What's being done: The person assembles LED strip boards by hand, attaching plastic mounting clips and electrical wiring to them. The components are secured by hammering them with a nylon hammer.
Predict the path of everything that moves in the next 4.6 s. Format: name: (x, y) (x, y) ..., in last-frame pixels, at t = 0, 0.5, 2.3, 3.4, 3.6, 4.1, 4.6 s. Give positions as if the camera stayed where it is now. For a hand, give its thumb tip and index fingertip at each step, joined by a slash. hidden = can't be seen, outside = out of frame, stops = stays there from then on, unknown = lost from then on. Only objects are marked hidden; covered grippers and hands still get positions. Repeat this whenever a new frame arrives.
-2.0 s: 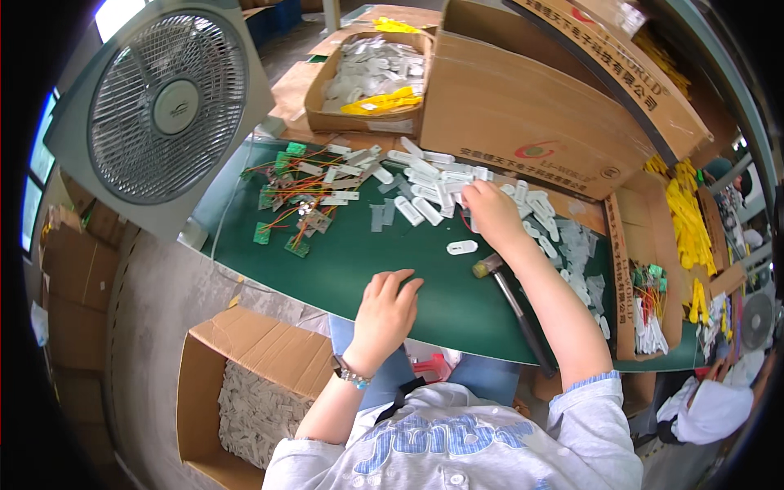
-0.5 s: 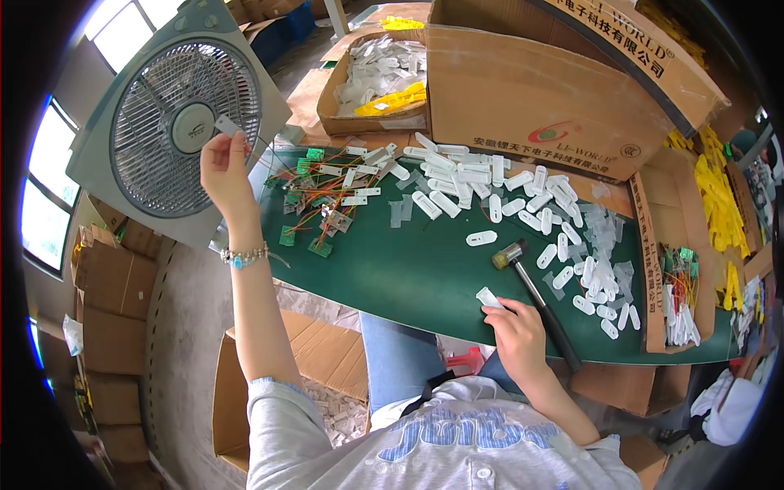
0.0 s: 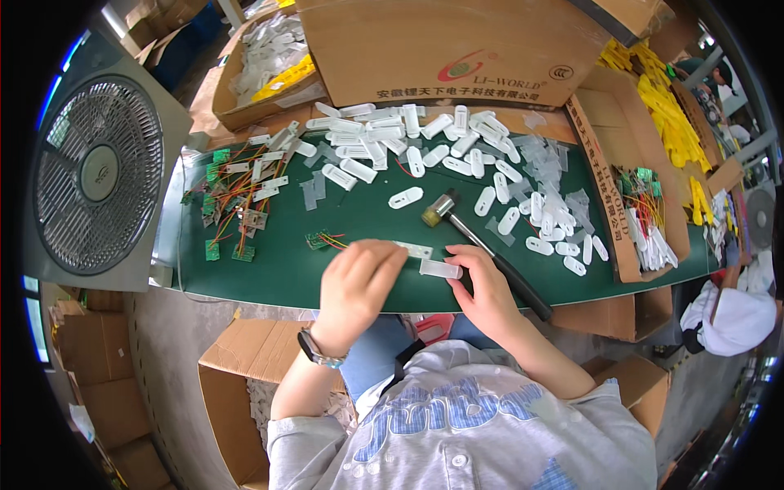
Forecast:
LED strip with wires and green circuit board: (343, 245) (375, 268) (356, 280) (362, 262) stops
translucent plastic cover: hidden hidden hidden hidden hidden (522, 146) (456, 255)
left hand: (383, 269)/(398, 250) (416, 298)/(433, 275) (405, 293)/(405, 279) (413, 291)/(421, 269) (411, 292)/(418, 271) (419, 289)/(423, 270) (419, 286)/(425, 268)
right hand: (450, 281)/(451, 263) (453, 288)/(446, 257) (442, 294)/(432, 280) (439, 294)/(431, 285) (470, 244)/(463, 237) (523, 150)/(524, 139) (470, 252)/(464, 246)

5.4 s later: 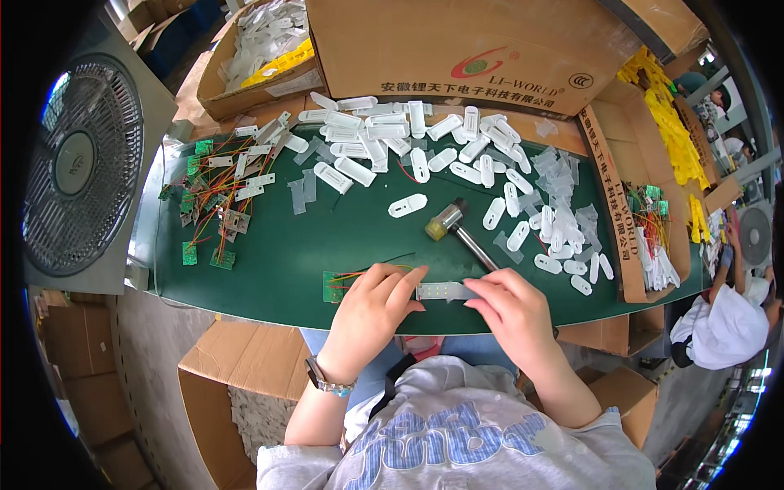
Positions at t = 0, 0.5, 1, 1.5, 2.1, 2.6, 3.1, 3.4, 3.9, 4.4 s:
nylon hammer: (480, 254) (480, 254) (480, 254) (532, 282) (521, 297) (489, 288) (498, 267) stops
white plastic housing: (436, 292) (430, 292) (439, 291) (442, 289) (441, 287) (438, 287) (437, 290) (496, 240) (662, 261) hidden
LED strip with wires and green circuit board: (355, 276) (353, 278) (353, 277) (358, 272) (357, 273) (353, 274) (361, 278) (447, 223) (652, 227) hidden
translucent plastic cover: (458, 290) (430, 292) (439, 291) (442, 289) (441, 287) (438, 287) (437, 290) (496, 240) (662, 261) hidden
left hand: (416, 307)/(423, 270) (418, 312)/(421, 274) (415, 309)/(421, 289) (417, 303)/(420, 288) (417, 305)/(419, 285) (421, 306)/(411, 270) (416, 306)/(419, 286) (389, 298)/(385, 286) (378, 136)/(377, 122) (416, 251)/(422, 229)
right hand: (470, 306)/(470, 285) (440, 303)/(440, 285) (483, 302)/(498, 273) (535, 330)/(545, 308) (548, 333)/(554, 309) (521, 325)/(525, 299) (460, 306)/(455, 280) (504, 254)/(488, 226) (648, 267)/(655, 247) (527, 285)/(533, 253)

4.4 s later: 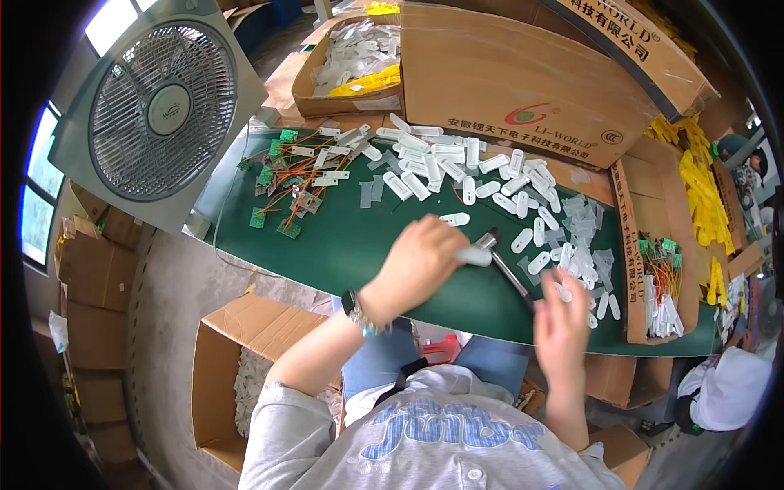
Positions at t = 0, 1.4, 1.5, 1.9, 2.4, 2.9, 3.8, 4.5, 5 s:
white plastic housing: (473, 256) (445, 285) (445, 286) (451, 293) (455, 299) (452, 311) (448, 312) (447, 306) (444, 301)
LED strip with wires and green circuit board: hidden (262, 97) (277, 90) (367, 186) (404, 266) (392, 293) (388, 283) (380, 284) (379, 295)
left hand: (452, 260)/(460, 242) (240, 73)/(244, 70) (246, 67)/(249, 63) (362, 181)/(361, 168) (433, 317)/(450, 303) (424, 332)/(444, 319) (417, 312)/(425, 304) (413, 315)/(421, 307) (411, 316)/(419, 307)
right hand: (539, 307)/(547, 278) (458, 311)/(450, 290) (458, 311)/(450, 291) (462, 316)/(453, 297) (462, 314)/(468, 287) (463, 325)/(461, 297) (459, 333)/(446, 313) (450, 324)/(448, 315) (449, 319)/(444, 305)

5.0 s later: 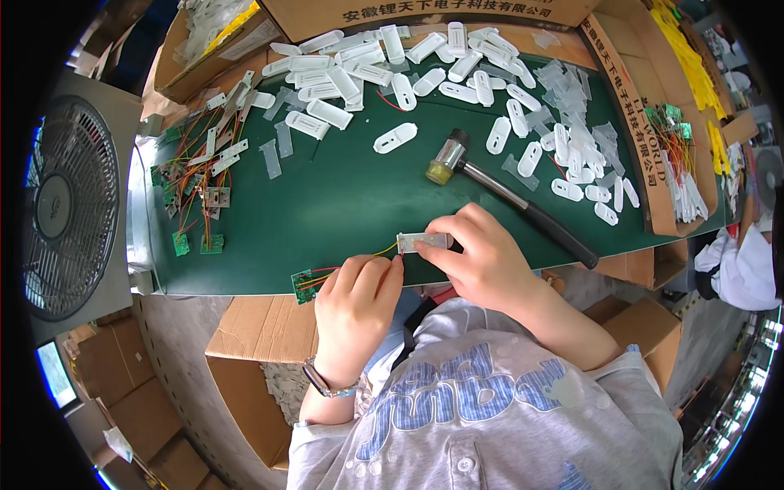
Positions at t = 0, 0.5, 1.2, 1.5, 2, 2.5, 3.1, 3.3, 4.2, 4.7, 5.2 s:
LED strip with wires and green circuit board: (341, 267) (348, 234) (346, 228) (340, 230) (334, 232) (339, 230) (335, 230) (332, 233) (332, 233) (337, 231) (339, 231)
translucent plastic cover: hidden hidden hidden hidden hidden hidden (584, 139) (602, 141) (419, 243) (432, 240) (435, 240)
left hand: (389, 276)/(394, 264) (388, 271)/(389, 261) (396, 266)/(398, 234) (397, 263)/(393, 230) (401, 258)/(391, 219) (397, 256)/(402, 232) (403, 256)/(408, 231) (405, 257)/(408, 226) (409, 266)/(405, 226) (411, 258)/(406, 239) (417, 257)/(408, 241)
right hand: (436, 262)/(424, 248) (434, 260)/(423, 251) (432, 261)/(421, 254) (430, 262)/(419, 254) (429, 261)/(423, 252) (513, 185)/(506, 175) (582, 139)/(587, 136) (592, 136)/(596, 125) (439, 260)/(428, 242) (441, 269)/(432, 240) (549, 266)/(558, 243)

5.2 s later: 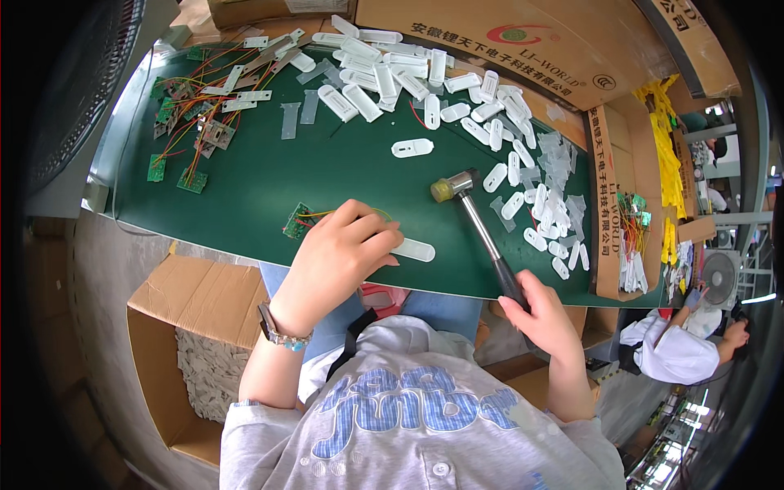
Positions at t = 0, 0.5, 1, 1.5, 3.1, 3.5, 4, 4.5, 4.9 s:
nylon hammer: (485, 238) (548, 281) (501, 277) (494, 279) (498, 232) stops
white plastic housing: (414, 250) (414, 247) (414, 248) (410, 246) (533, 196) (638, 256) stops
LED strip with wires and green circuit board: (326, 214) (328, 211) (328, 212) (325, 211) (516, 177) (631, 229) (634, 218) hidden hidden
translucent plastic cover: (414, 250) (414, 247) (414, 248) (410, 246) (533, 196) (638, 256) stops
white plastic housing: hidden hidden hidden hidden hidden hidden hidden (476, 113) (408, 210)
left hand: (390, 262)/(390, 244) (392, 264)/(391, 242) (391, 264)/(390, 243) (391, 264)/(386, 223) (424, 237)/(444, 213) (377, 220)/(387, 195) (379, 220)/(390, 192) (388, 225)/(400, 198) (332, 194)/(343, 186)
right hand: (500, 302)/(511, 284) (522, 330)/(533, 305) (510, 323)/(517, 296) (501, 319)/(505, 292) (547, 214)/(545, 188) (644, 256)/(641, 251) (531, 137)/(528, 130) (481, 123)/(479, 115) (430, 244)/(423, 229)

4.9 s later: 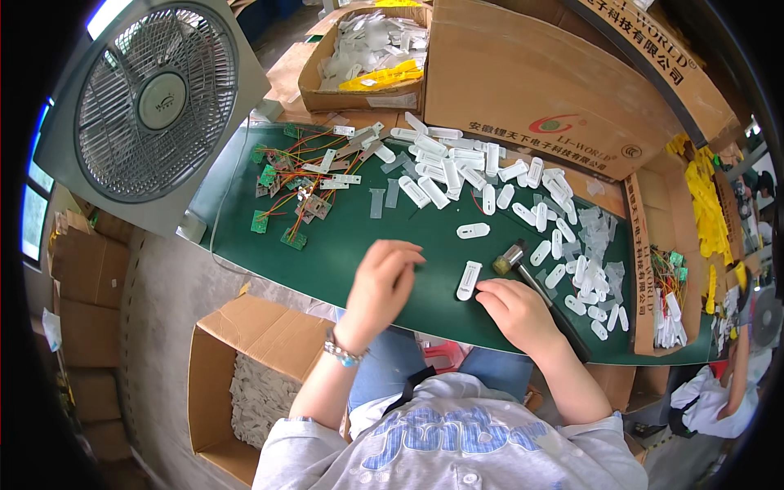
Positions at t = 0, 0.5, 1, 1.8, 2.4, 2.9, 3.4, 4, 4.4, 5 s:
white plastic housing: (468, 281) (454, 286) (463, 279) (449, 293) (451, 302) (450, 306) stops
LED strip with wires and green circuit board: hidden (333, 175) (269, 133) (388, 255) (388, 272) (386, 278) (388, 289) (394, 290) (395, 280) (398, 271)
left hand: (407, 265)/(417, 259) (332, 179)/(336, 167) (253, 112)/(254, 110) (424, 277)/(431, 271) (440, 295)/(442, 290) (418, 307)/(420, 301) (421, 318)/(426, 315) (417, 328)/(423, 320) (426, 317)/(430, 304) (435, 321)/(447, 292)
right hand: (484, 309)/(479, 297) (453, 302)/(443, 288) (461, 313)/(460, 302) (458, 311)/(466, 298) (462, 318)/(461, 303) (461, 327)/(452, 309) (455, 328)/(452, 312) (458, 326)/(454, 313) stops

